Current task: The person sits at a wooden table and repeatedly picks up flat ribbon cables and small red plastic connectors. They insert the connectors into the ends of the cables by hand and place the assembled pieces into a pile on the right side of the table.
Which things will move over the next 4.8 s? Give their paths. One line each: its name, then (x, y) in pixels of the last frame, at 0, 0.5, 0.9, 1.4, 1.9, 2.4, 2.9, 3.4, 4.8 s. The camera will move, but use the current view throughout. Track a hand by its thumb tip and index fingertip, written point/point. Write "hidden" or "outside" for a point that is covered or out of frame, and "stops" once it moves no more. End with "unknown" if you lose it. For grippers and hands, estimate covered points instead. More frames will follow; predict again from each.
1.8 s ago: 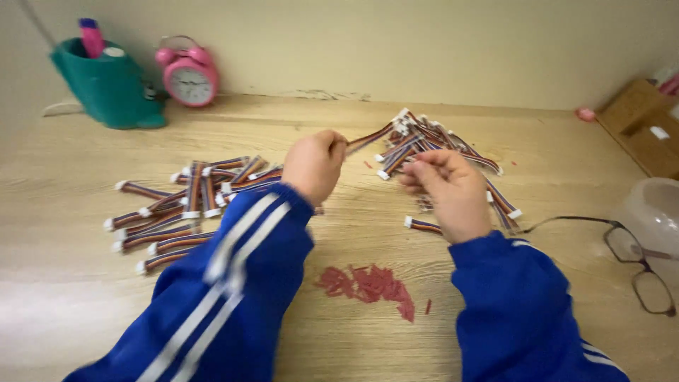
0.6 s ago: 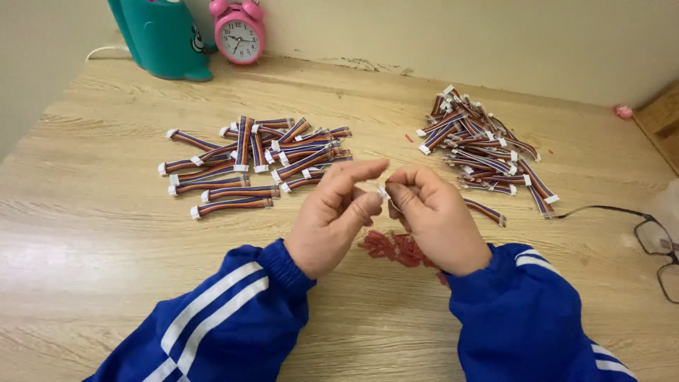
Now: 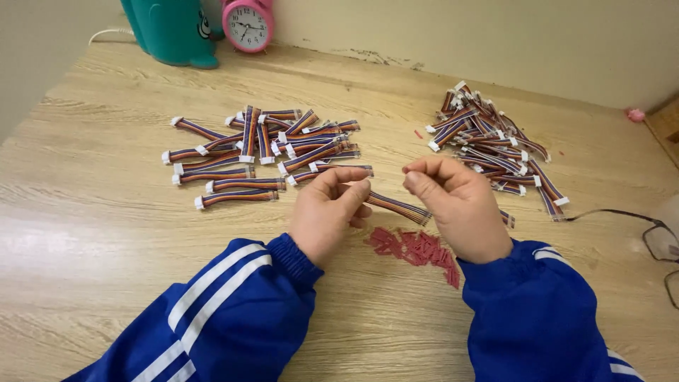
striped ribbon cable with white plug: (395, 206) (390, 197) (385, 202) (396, 213) (399, 223) (408, 205) (401, 194) (410, 198) (406, 202)
small red plastic clip: (405, 170) (387, 185) (381, 196) (390, 202) (392, 206) (397, 195) (399, 182) (398, 187) (386, 200)
left hand: (367, 184)/(366, 175) (379, 187)/(379, 181) (376, 184)/(379, 187) (384, 192)/(387, 198) (389, 195)/(390, 203) (386, 188)/(390, 194) (367, 181)/(374, 171) (378, 189)/(379, 185) (378, 198)/(389, 192)
right hand: (410, 173)/(407, 170) (393, 187)/(386, 171) (393, 198)/(387, 171) (393, 204)/(382, 182) (395, 216)/(388, 192) (394, 206)/(395, 183) (398, 189)/(401, 169) (400, 198)/(402, 174) (385, 209)/(384, 196)

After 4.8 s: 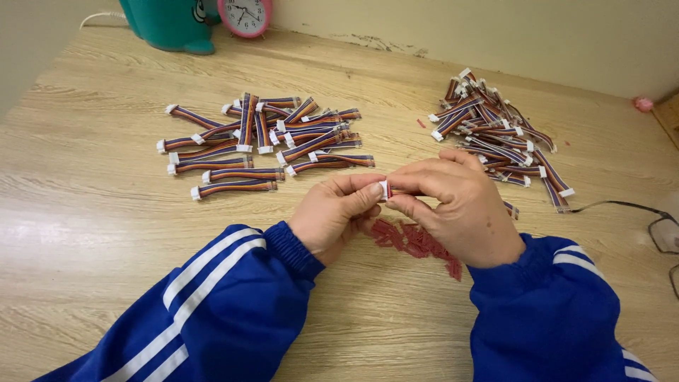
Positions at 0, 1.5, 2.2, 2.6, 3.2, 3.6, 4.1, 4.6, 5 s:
striped ribbon cable with white plug: (408, 192) (411, 192) (410, 194) (409, 195) (404, 179) (397, 173) (398, 175) (402, 177) (374, 190)
small red plastic clip: (388, 190) (389, 189) (387, 189) (386, 191) (375, 179) (361, 177) (366, 180) (369, 182) (373, 189)
curved striped ribbon cable with white plug: (509, 209) (509, 209) (509, 209) (509, 209) (501, 199) (499, 196) (480, 191) (498, 162) (403, 193)
left hand: (380, 189)/(391, 182) (382, 186)/(386, 182) (380, 186)/(369, 170) (380, 188)/(367, 171) (368, 176)/(369, 162) (358, 177)/(358, 165) (363, 177)/(364, 166) (364, 180)/(367, 169) (370, 185)/(374, 174)
right hand: (387, 200)/(386, 186) (391, 196)/(386, 186) (389, 197)/(387, 188) (386, 198)/(386, 190) (424, 170)/(428, 143) (507, 203)/(504, 192) (465, 189)/(471, 180) (502, 172)/(495, 173) (392, 192)/(396, 191)

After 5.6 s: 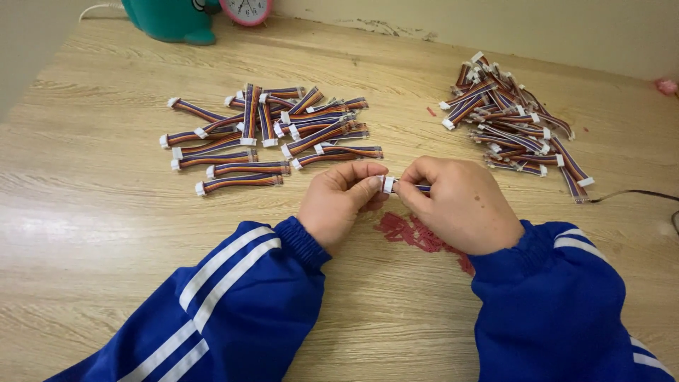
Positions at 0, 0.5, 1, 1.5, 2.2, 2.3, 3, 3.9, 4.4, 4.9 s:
striped ribbon cable with white plug: (385, 184) (385, 187) (386, 190) (394, 178) (392, 179) (389, 181) (388, 185) (357, 142) (346, 145) (346, 145)
curved striped ribbon cable with white plug: (418, 188) (418, 189) (422, 190) (421, 189) (423, 192) (430, 188) (435, 190) (493, 179) (515, 183) (515, 183)
left hand: (379, 180)/(384, 170) (383, 183)/(387, 172) (383, 186)/(387, 175) (379, 177)/(383, 166) (384, 177)/(387, 166) (381, 176)/(385, 165) (386, 181)/(389, 170) (337, 142)/(335, 131) (311, 134)/(309, 118) (346, 160)/(349, 137)
right hand: (402, 183)/(406, 188) (402, 188)/(403, 192) (400, 192)/(403, 196) (401, 188)/(402, 193) (402, 190)/(402, 193) (409, 184)/(408, 190) (408, 188)/(408, 194) (464, 178)/(471, 179) (486, 133)/(485, 128) (457, 125)/(447, 119)

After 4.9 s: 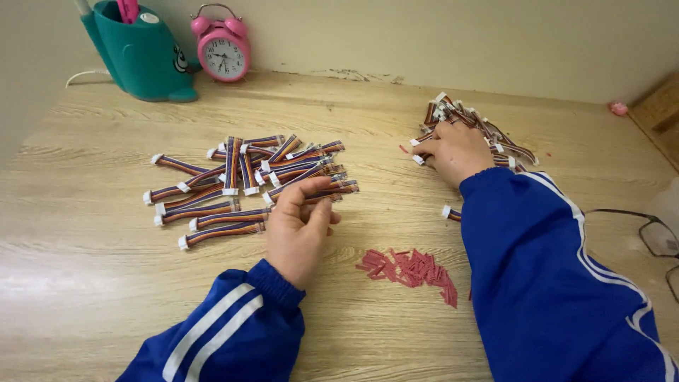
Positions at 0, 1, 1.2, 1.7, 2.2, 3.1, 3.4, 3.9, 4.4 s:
striped ribbon cable with white plug: (426, 152) (434, 154) (433, 149) (379, 219) (370, 204) (370, 210) (365, 219) (357, 224) (360, 221)
small red plastic clip: (403, 149) (403, 149) (403, 149) hidden hidden hidden hidden (369, 206) (372, 203)
left hand: (325, 203)/(327, 181) (337, 208)/(344, 190) (358, 210)/(350, 186) (352, 209)/(353, 202) (343, 204)/(345, 198) stops
right hand: (429, 159)/(420, 154) (431, 158)/(427, 154) (431, 135)/(419, 138) (407, 153)/(402, 148) (403, 148)/(401, 146) (414, 161)/(415, 141) (386, 198)/(381, 191) (374, 205)/(368, 201) (376, 205)/(373, 195)

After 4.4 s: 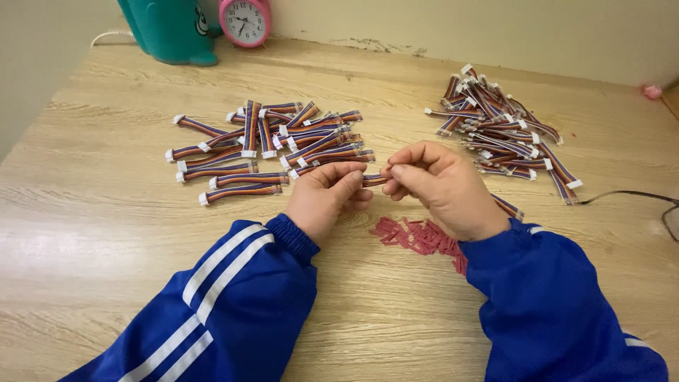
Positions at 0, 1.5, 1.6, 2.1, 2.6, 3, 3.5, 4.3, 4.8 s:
curved striped ribbon cable with white plug: (502, 203) (502, 203) (502, 203) (502, 203) (502, 203) (502, 203) (502, 203) (486, 193) (482, 190)
striped ribbon cable with white plug: (377, 179) (394, 189) (399, 187) (389, 185) (393, 190) (394, 192) (392, 188) (393, 183) (395, 173)
small red plastic clip: (388, 170) hidden (374, 183) (375, 187) (376, 190) (376, 190) (372, 186) (369, 184) (362, 181)
left hand: (360, 173)/(364, 167) (370, 186)/(362, 167) (369, 180)/(360, 161) (362, 175)/(353, 161) (366, 181)/(358, 168) (367, 184)/(358, 169) (366, 180)/(356, 167) (362, 177)/(367, 168) (356, 177)/(360, 165)
right hand: (392, 170)/(390, 161) (372, 191)/(371, 176) (373, 188)/(375, 174) (381, 187)/(378, 179) (382, 192)/(381, 182) (380, 194)/(381, 183) (373, 192)/(374, 182) (398, 184)/(397, 152) (472, 190)/(474, 184)

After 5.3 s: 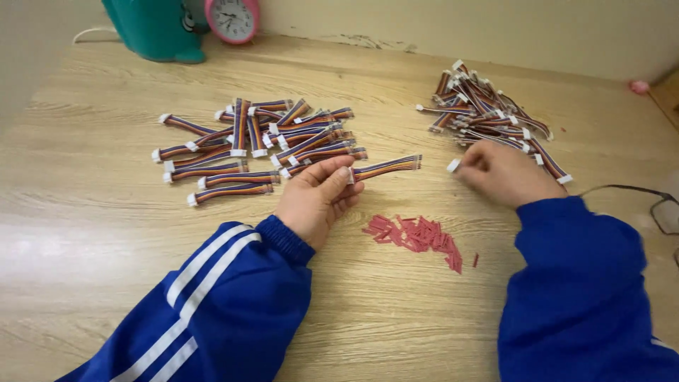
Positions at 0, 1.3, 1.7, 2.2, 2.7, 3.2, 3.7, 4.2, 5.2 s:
curved striped ribbon cable with white plug: (469, 166) (405, 193) (405, 192) (408, 194) (411, 192) (404, 195) (402, 190) (405, 191) (436, 172)
striped ribbon cable with white plug: (385, 168) (372, 190) (373, 190) (375, 192) (375, 190) (378, 186) (378, 180) (373, 184) (379, 166)
small red plastic clip: (353, 175) (371, 190) (372, 190) (374, 192) (374, 190) (371, 187) hidden hidden hidden
left hand: (348, 171)/(350, 160) (366, 184)/(371, 177) (368, 186)/(374, 180) (371, 187)/(376, 183) (370, 185)/(376, 179) (364, 183)/(369, 174) (361, 176)/(366, 168) (363, 181)/(368, 173) (349, 159)/(349, 151)
right hand: (459, 176)/(462, 164) (389, 190)/(395, 199) (393, 189)/(397, 201) (390, 191)/(396, 203) (392, 190)/(395, 201) (389, 189)/(394, 205) (385, 187)/(389, 201) (390, 186)/(391, 198) (427, 180)/(427, 180)

